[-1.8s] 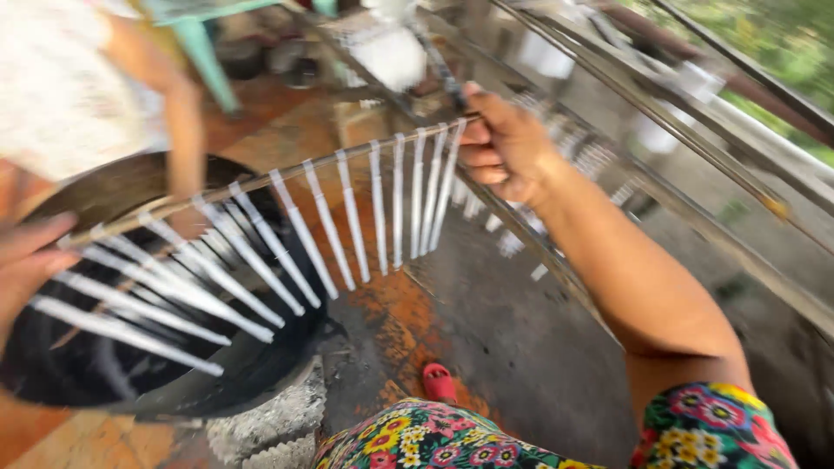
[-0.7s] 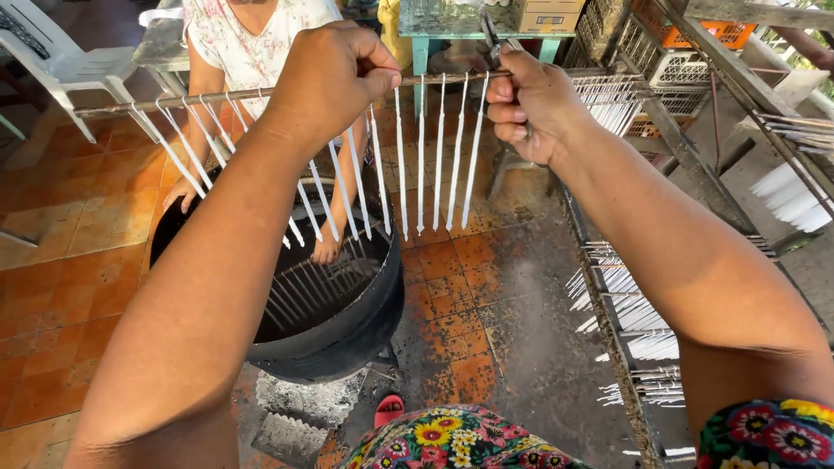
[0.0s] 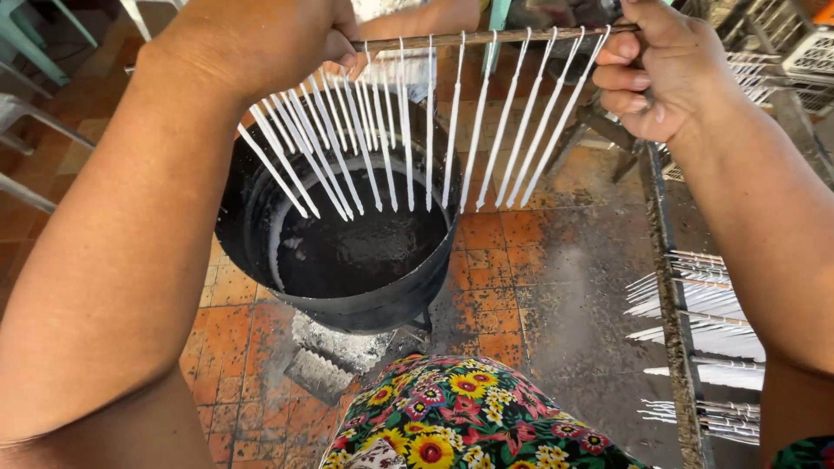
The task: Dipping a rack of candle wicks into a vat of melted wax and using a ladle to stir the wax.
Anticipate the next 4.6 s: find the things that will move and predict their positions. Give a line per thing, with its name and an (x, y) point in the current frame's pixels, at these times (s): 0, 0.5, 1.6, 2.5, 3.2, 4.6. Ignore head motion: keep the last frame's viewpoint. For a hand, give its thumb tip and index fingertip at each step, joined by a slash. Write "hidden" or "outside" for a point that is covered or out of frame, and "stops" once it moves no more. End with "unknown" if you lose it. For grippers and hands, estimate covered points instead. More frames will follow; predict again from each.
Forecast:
rod of hanging white candles: (391, 111) (342, 157) (374, 252) (366, 232) (313, 154) (288, 111)
wax-coated metal ladle: (614, 33) (571, 99) (523, 249) (530, 238) (554, 218) outside
left hand: (342, 66)/(351, 58) (303, 125)/(294, 125) (357, 247)/(357, 249) (335, 239)/(334, 241) (280, 118)/(262, 103) (236, 67)/outside
right hand: outside/(638, 41) (595, 113)/(597, 82) (507, 300)/(507, 294) (518, 305)/(517, 289) (542, 294)/(529, 274) outside/(475, 11)

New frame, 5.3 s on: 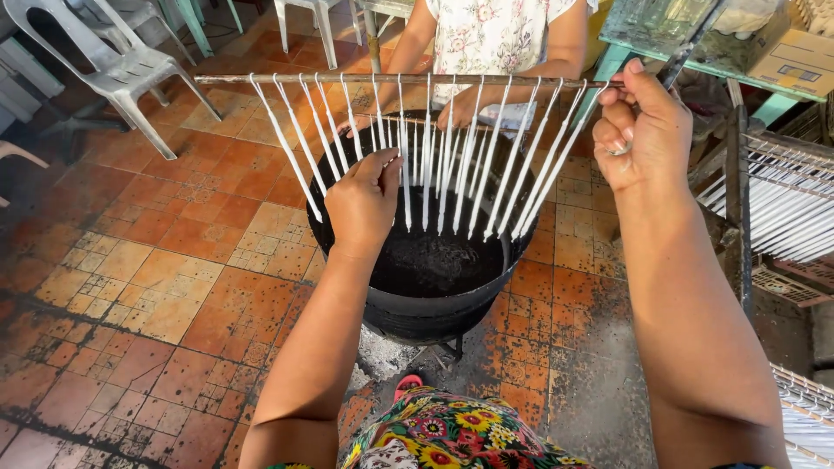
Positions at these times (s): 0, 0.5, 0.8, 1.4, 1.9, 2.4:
rod of hanging white candles: (417, 137) (409, 142) (403, 144) (412, 148) (436, 160) (439, 162)
wax-coated metal ladle: (693, 39) (682, 48) (683, 48) (683, 40) (698, 57) (674, 86)
left hand: (395, 161)/(395, 154) (397, 185)/(389, 193) (396, 166)/(392, 166) (319, 195)/(328, 202) (325, 108)/(329, 102) (371, 128)/(368, 96)
right hand: (630, 63)/(620, 78) (626, 64)/(616, 80) (624, 64)/(615, 81) (629, 58)/(623, 74) (643, 75)/(638, 91) (635, 88)/(626, 104)

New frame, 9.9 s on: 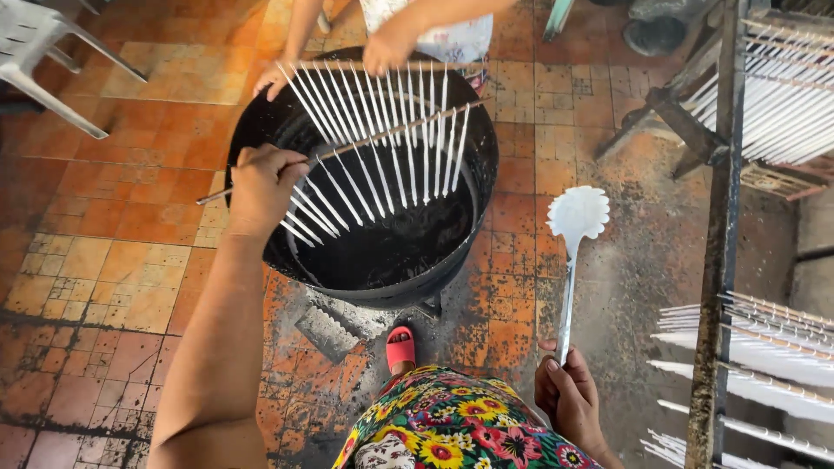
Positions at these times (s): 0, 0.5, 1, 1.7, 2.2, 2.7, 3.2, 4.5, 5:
rod of hanging white candles: (358, 172) (381, 224) (391, 222) (392, 212) (392, 213) (378, 173) (337, 137) (302, 114) (301, 124)
wax-coated metal ladle: (571, 271) (571, 267) (562, 279) (542, 290) (562, 285) (613, 216) outside outside outside
left hand: (304, 167)/(303, 159) (347, 222)/(350, 226) (362, 215)/(363, 218) (361, 221)/(363, 225) (360, 217)/(361, 218) (331, 178)/(330, 176) (250, 106)/(244, 102) (186, 54)/(192, 58) (206, 66)/(200, 76)
right hand: (549, 361)/(539, 344) (542, 347)/(536, 332) (512, 343)/(514, 333) (491, 348)/(495, 341) (510, 350)/(510, 339) (560, 292)/(598, 257) (540, 117)/(535, 106) (411, 19)/outside (399, 23)/(406, 13)

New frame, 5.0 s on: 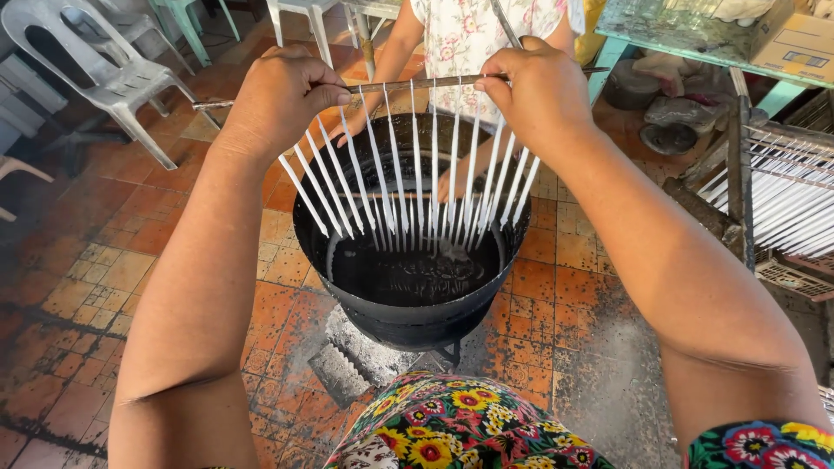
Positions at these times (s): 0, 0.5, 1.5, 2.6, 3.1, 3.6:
rod of hanging white candles: (397, 143) (407, 158) (426, 262) (411, 208) (414, 188) (427, 188)
wax-coated metal ladle: (503, 21) (491, 64) (631, 334) (648, 334) (648, 352) (666, 379)
left hand: (348, 92)/(341, 99) (364, 112)/(369, 105) (405, 249)/(405, 258) (384, 197)/(384, 196) (379, 153)/(378, 158) (392, 152)/(389, 156)
right hand: (482, 82)/(487, 77) (464, 107)/(473, 96) (573, 403)/(585, 385) (585, 407)/(616, 383) (639, 436)/(627, 415) (662, 468)/(647, 443)

